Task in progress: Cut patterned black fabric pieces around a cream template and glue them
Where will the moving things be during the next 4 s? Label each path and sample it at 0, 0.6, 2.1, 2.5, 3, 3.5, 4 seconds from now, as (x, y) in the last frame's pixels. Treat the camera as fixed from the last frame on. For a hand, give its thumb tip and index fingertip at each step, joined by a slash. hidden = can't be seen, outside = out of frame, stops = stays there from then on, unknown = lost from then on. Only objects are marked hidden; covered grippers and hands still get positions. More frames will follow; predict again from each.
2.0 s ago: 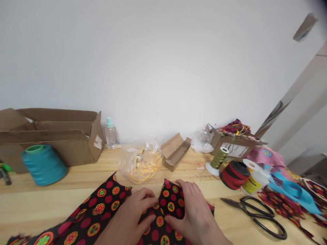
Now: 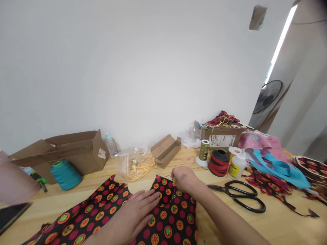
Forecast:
black fabric with red and orange dots: (141, 219) (141, 219) (140, 217) (139, 212) (139, 209) (140, 207) (143, 205)
left hand: (150, 215)/(164, 199) (149, 215)/(163, 200) (148, 218)/(162, 205) (150, 166)/(160, 175) (154, 170)/(164, 175) (158, 180)/(162, 171) (158, 180)/(162, 173)
right hand: (172, 180)/(172, 177) (168, 182)/(170, 175) (167, 184)/(165, 174) (165, 186)/(161, 169) (166, 184)/(164, 168) (163, 179)/(163, 168) (163, 179)/(163, 168)

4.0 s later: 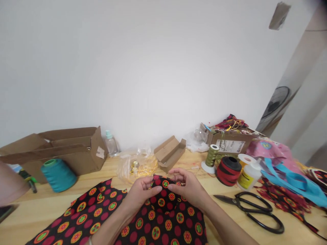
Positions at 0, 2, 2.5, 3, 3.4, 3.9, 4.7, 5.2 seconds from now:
black fabric with red and orange dots: (146, 218) (205, 186) (193, 203) (180, 219) (178, 218) (179, 219) (183, 223) (180, 219)
large black scissors: (248, 207) hidden (221, 220) (224, 215) stops
left hand: (164, 188)/(168, 180) (128, 120)/(141, 118) unknown

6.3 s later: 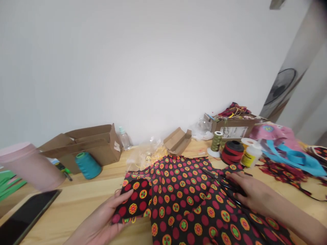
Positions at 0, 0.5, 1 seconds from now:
black fabric with red and orange dots: (189, 201) (206, 197) (222, 193)
large black scissors: (231, 188) (275, 191) (181, 207)
left hand: (138, 193)/(136, 182) (143, 171)/(143, 162) (163, 142)/(163, 137)
right hand: (239, 191)/(226, 176) (272, 198)/(262, 185) (190, 194)/(183, 187)

